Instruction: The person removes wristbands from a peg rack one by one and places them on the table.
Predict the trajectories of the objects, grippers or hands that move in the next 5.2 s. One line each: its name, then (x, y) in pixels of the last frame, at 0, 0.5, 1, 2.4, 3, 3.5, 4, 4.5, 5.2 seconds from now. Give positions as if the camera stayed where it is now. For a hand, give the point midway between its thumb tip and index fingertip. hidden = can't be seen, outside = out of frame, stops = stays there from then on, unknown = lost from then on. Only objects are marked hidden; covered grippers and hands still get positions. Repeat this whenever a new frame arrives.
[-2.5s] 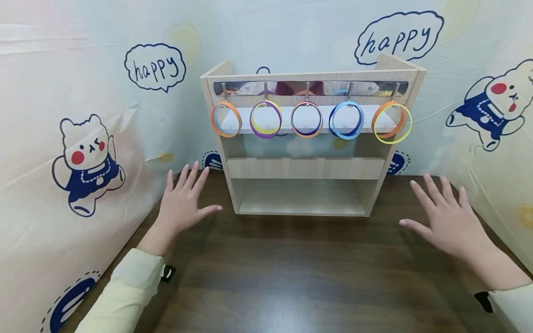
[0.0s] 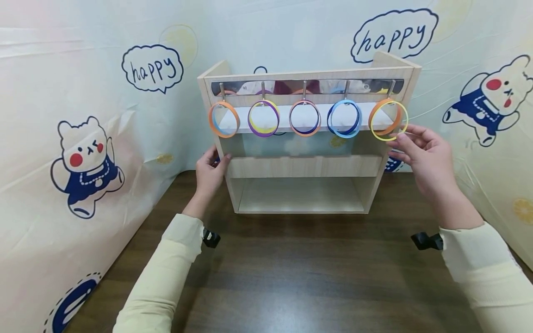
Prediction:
yellow wristband: (388, 121) (389, 120) (393, 118) (386, 116) (344, 142) (308, 170) (278, 200) (260, 226) (251, 231)
right hand: (391, 131) (391, 130) (397, 125) (390, 120) (351, 142) (316, 166) (283, 195) (264, 219) (254, 228)

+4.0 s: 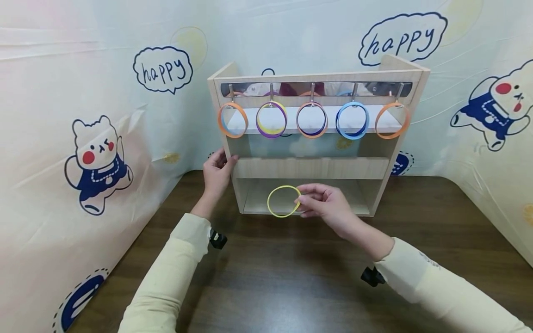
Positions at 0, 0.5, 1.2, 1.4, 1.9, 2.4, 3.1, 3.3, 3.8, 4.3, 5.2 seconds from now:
yellow wristband: (284, 201) (266, 226) (257, 231) stops
right hand: (290, 196) (270, 219) (259, 228) (259, 227) (259, 231) (259, 231) (259, 231) (260, 231) (263, 230) (275, 223) (335, 188)

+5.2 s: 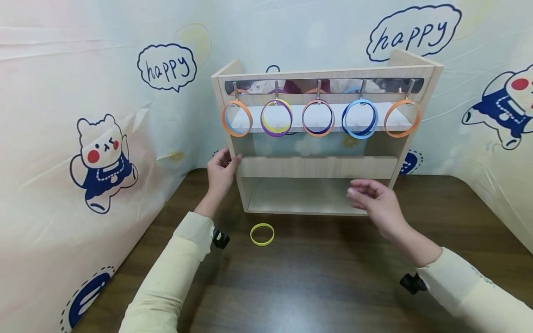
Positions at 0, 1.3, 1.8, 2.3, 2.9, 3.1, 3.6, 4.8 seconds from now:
orange wristband: (403, 118) (403, 118) (404, 118) (402, 119) (405, 114) (409, 111) (415, 112) (346, 167)
right hand: (341, 188) (408, 130) (402, 127) (401, 127) (408, 119) (413, 116) (419, 116) (355, 167)

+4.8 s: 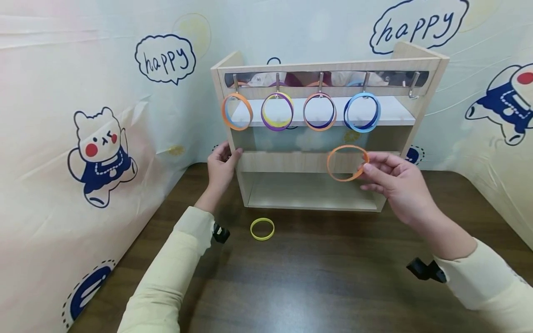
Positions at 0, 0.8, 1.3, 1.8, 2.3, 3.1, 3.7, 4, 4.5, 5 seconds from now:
orange wristband: (347, 163) (312, 201) (300, 215) (292, 224) (289, 227) stops
right hand: (357, 163) (318, 197) (304, 212) (298, 221) (294, 224) (291, 225) (290, 226) (291, 227) (291, 226) (298, 214)

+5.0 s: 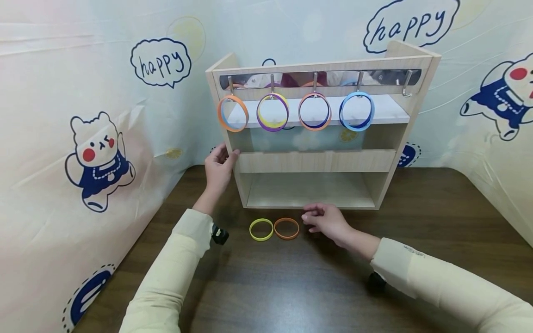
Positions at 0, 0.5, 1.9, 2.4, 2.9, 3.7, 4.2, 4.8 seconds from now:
light blue wristband: (357, 111) (357, 111) (357, 111) (357, 111) (357, 112) (361, 110) (364, 110) (348, 141)
right hand: (296, 214) (310, 191) (363, 130) (362, 123) (357, 121) (363, 117) (366, 118) (354, 145)

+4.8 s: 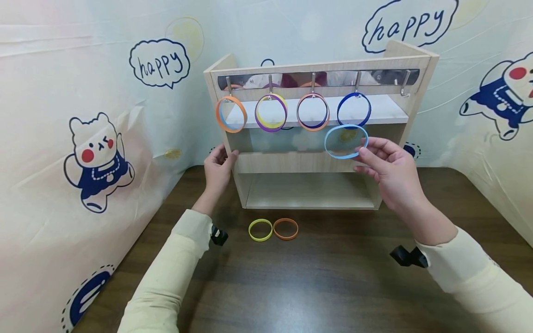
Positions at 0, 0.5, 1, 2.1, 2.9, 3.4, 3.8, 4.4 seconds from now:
light blue wristband: (346, 142) (339, 170) (329, 192) (321, 222) (315, 229) stops
right hand: (352, 145) (344, 174) (334, 193) (327, 221) (319, 228) stops

